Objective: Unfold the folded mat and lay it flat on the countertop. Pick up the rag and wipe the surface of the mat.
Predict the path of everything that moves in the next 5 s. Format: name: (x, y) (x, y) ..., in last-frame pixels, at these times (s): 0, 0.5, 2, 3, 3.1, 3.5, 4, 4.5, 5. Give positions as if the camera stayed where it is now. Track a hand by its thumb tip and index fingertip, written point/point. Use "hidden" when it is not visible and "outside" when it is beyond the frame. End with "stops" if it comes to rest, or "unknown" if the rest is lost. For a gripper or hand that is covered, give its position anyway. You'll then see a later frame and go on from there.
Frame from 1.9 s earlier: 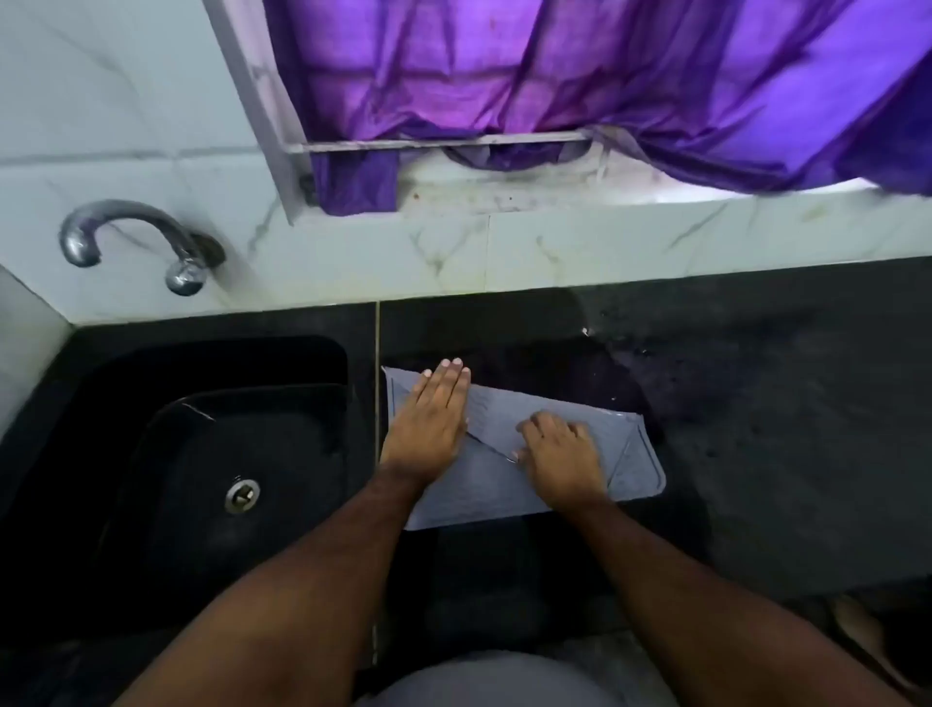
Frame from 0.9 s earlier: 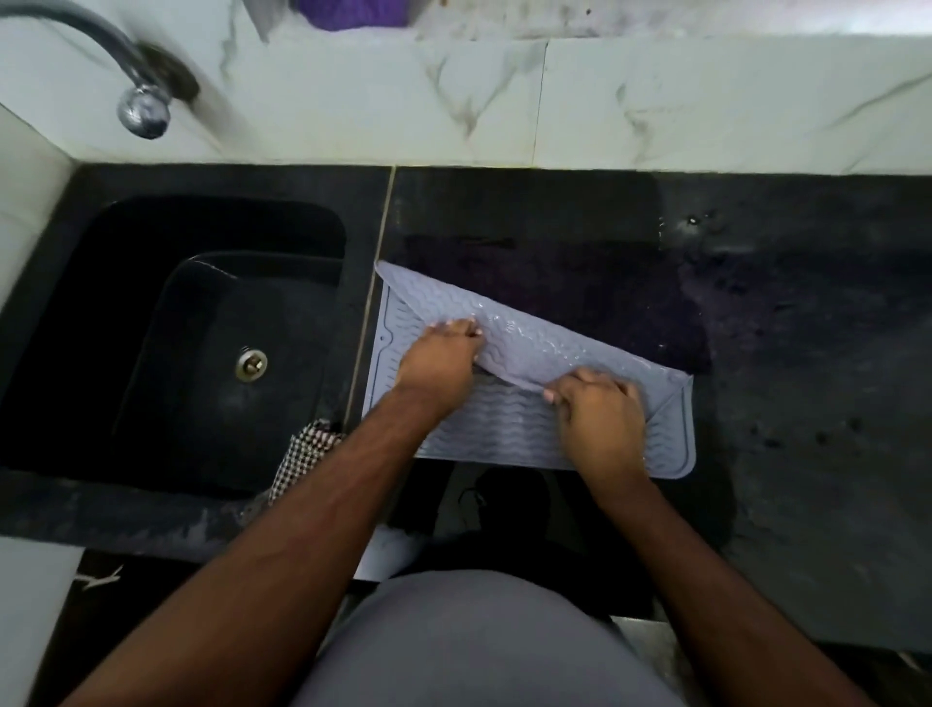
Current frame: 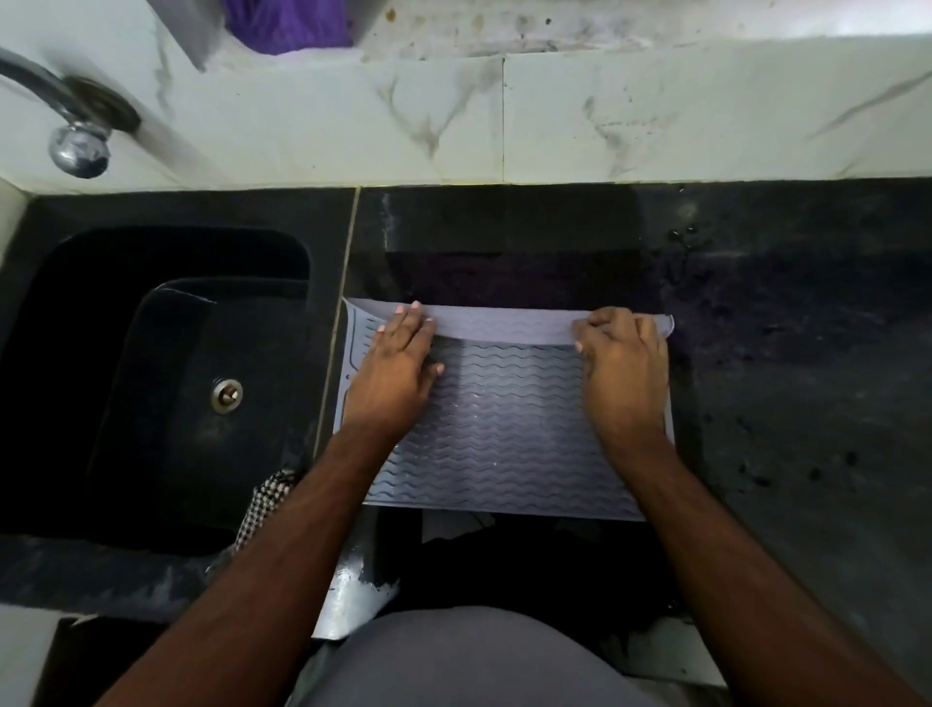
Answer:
gray ribbed silicone mat: (507, 404) (503, 385) (511, 389) stops
black and white checkered rag: (264, 507) (264, 507) (165, 522) (253, 470) (269, 455) (300, 457) (362, 428) (464, 330) (440, 326)
left hand: (436, 359)/(428, 312) (397, 370)/(390, 316) (127, 478)/(176, 448) (142, 397)/(304, 392) (188, 387)/(306, 379) (259, 353)/(314, 355) (231, 316)/(304, 346) (374, 373)/(375, 349) (375, 370)/(361, 322)
right hand: (596, 351)/(582, 330) (518, 347)/(503, 305) (154, 507)/(157, 478) (178, 425)/(180, 415) (220, 400)/(210, 394) (290, 390)/(331, 322) (349, 397)/(350, 389) (470, 345)/(474, 294) (462, 334)/(440, 297)

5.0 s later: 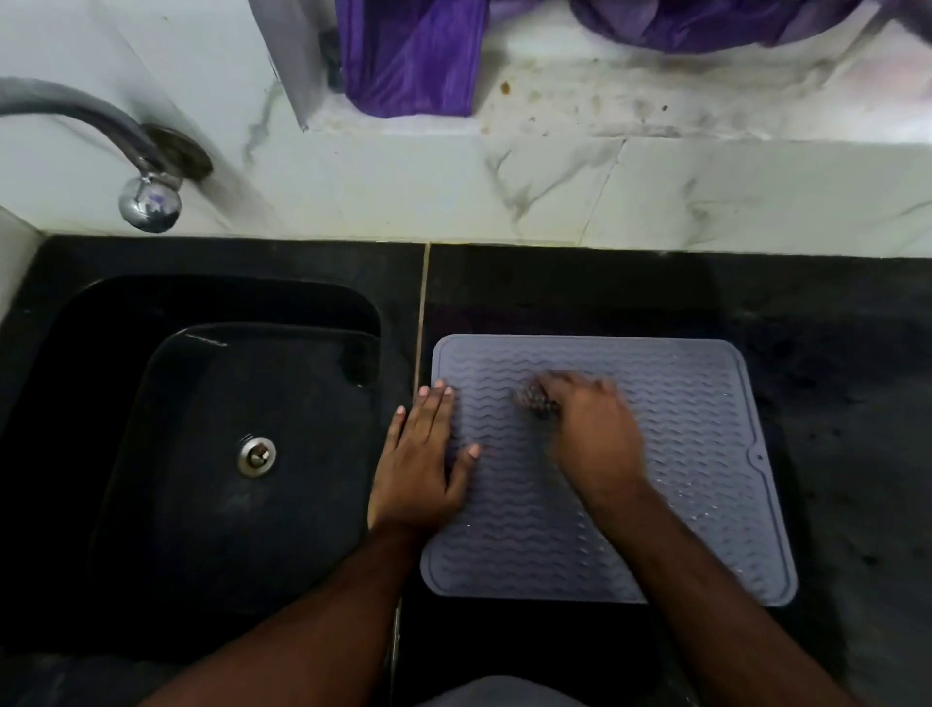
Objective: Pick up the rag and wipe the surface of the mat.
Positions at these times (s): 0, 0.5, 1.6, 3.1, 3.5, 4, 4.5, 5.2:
gray ribbed silicone mat: (597, 459) (597, 459) (611, 483) (592, 491) (587, 491) stops
black and white checkered rag: (540, 398) (468, 352) (458, 403) (672, 373) (660, 368) (695, 356) (569, 373) (668, 385)
left hand: (470, 444)/(449, 390) (458, 438)/(445, 394) (448, 453)/(442, 453) (465, 423)/(449, 395) (462, 424)/(450, 396) (458, 423)/(451, 395) stops
right hand: (568, 408)/(541, 367) (477, 366)/(457, 344) (471, 408)/(448, 375) (686, 388)/(666, 356) (679, 393)/(686, 339) (722, 369)/(706, 330) (601, 393)/(588, 341) (681, 396)/(663, 365)

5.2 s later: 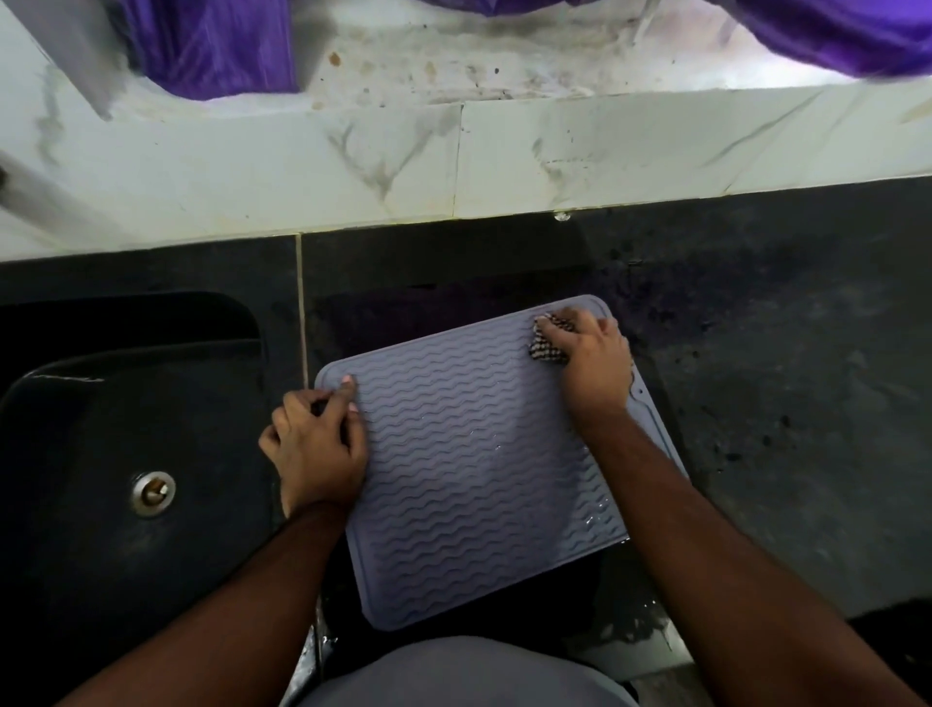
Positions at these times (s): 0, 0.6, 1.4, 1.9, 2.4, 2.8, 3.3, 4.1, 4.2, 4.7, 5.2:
black and white checkered rag: (552, 338) (583, 332) (581, 321) (581, 326) (577, 306) (585, 314) (518, 315) (445, 342) (444, 341) (404, 369) (371, 349)
left hand: (351, 412)/(346, 381) (352, 413)/(348, 382) (351, 414)/(347, 384) (354, 415)/(349, 383) (353, 415)/(347, 382) (352, 415)/(348, 382) (353, 416)/(348, 382) (352, 413)/(345, 381) (351, 413)/(344, 380) (352, 413)/(344, 376) (341, 411)/(317, 374)
right hand: (564, 346)/(545, 320) (591, 331)/(576, 313) (603, 323)/(585, 302) (598, 339)/(578, 307) (598, 324)/(589, 282) (610, 321)/(601, 289) (525, 326)/(530, 290) (455, 360)/(451, 320) (447, 358)/(448, 319) (404, 387)/(395, 353) (383, 363)/(370, 326)

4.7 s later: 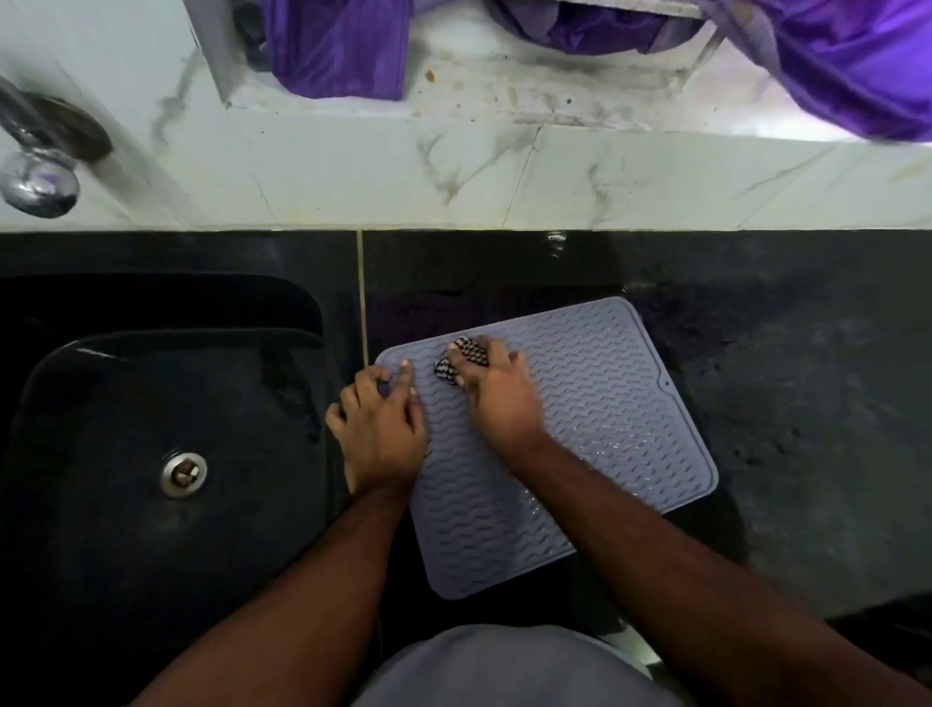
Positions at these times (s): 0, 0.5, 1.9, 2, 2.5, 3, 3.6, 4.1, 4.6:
gray ribbed silicone mat: (536, 434) (540, 433) (543, 438) (543, 436) (557, 436) stops
black and white checkered rag: (460, 361) (434, 340) (625, 339) (637, 341) (625, 357) (532, 409) (430, 440) (429, 433) (457, 383)
left hand: (410, 399)/(402, 365) (399, 397)/(378, 360) (401, 410)/(403, 368) (401, 408)/(401, 371) (408, 443)/(398, 412) (418, 464)/(413, 417) (422, 469)/(404, 435) (409, 448)/(383, 423) (422, 468)/(398, 388)
right hand: (460, 378)/(451, 347) (445, 353)/(435, 318) (643, 347)/(627, 315) (651, 358)/(632, 327) (639, 368)/(639, 330) (551, 427)/(542, 388) (439, 455)/(410, 437) (445, 455)/(411, 420) (481, 405)/(445, 369)

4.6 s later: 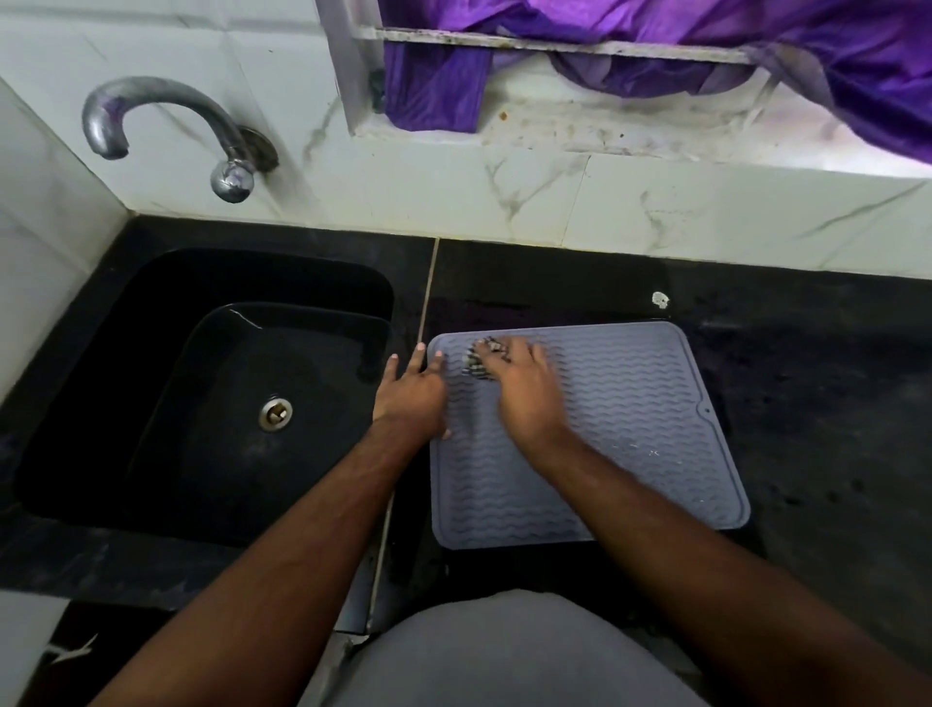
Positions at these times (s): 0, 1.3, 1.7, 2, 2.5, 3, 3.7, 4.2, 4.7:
gray ribbed silicone mat: (577, 429) (576, 433) (573, 434) (574, 431) (575, 432) (570, 434) (564, 435) stops
black and white checkered rag: (485, 359) (553, 371) (625, 346) (452, 358) (599, 340) (622, 353) (565, 400) (516, 391) (570, 381)
left hand: (447, 430)/(440, 361) (465, 412)/(455, 383) (462, 426)/(453, 394) (465, 423)/(463, 371) (466, 407)/(456, 381) (466, 424)/(451, 385) (467, 442)/(444, 384) (466, 458)/(427, 384) (468, 458)/(415, 379)
right hand: (502, 380)/(478, 346) (564, 380)/(537, 355) (638, 368)/(627, 327) (458, 375)/(446, 344) (589, 330)/(607, 334) (622, 375)/(631, 337) (564, 419)/(559, 383) (526, 420)/(535, 374) (570, 403)/(593, 369)

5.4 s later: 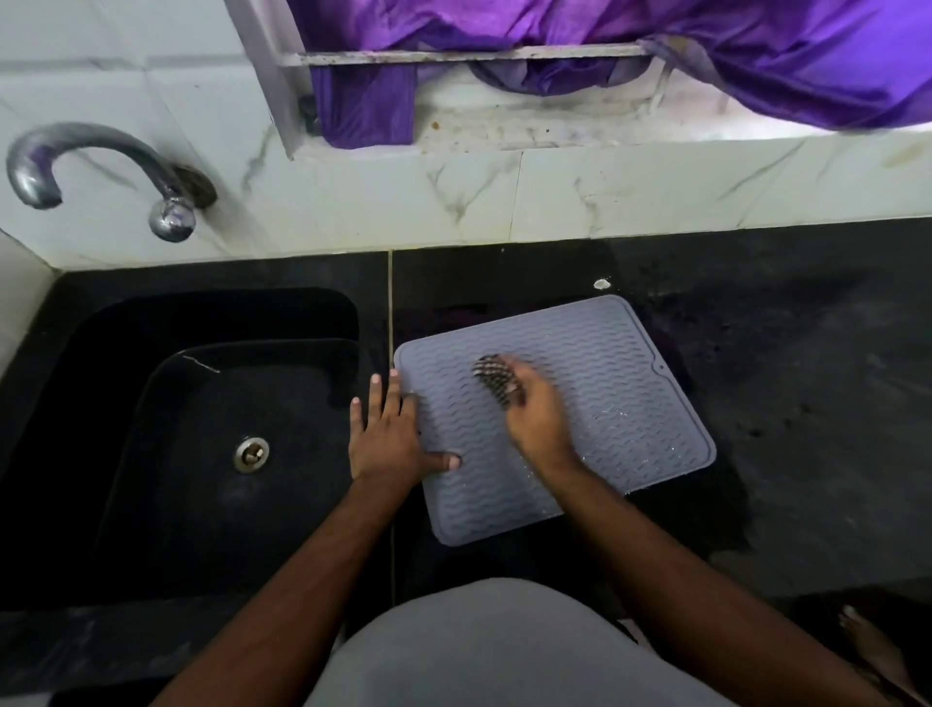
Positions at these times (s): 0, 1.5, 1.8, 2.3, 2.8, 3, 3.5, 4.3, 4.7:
black and white checkered rag: (498, 379) (452, 416) (445, 422) (499, 389) (432, 421) (465, 435) (516, 423) (565, 421) (617, 396)
left hand: (461, 455)/(410, 380) (439, 392)/(443, 411) (422, 400)/(430, 410) (454, 455)/(408, 371) (451, 465)/(398, 376) (453, 471)/(407, 379) (452, 472)/(431, 382) (446, 474)/(447, 386) (454, 466)/(452, 387)
right hand: (509, 391)/(502, 358) (452, 439)/(456, 400) (467, 436)/(443, 396) (520, 392)/(487, 375) (446, 448)/(414, 410) (472, 429)/(447, 418) (523, 427)/(493, 423) (598, 428)/(555, 425) (625, 400)/(600, 364)

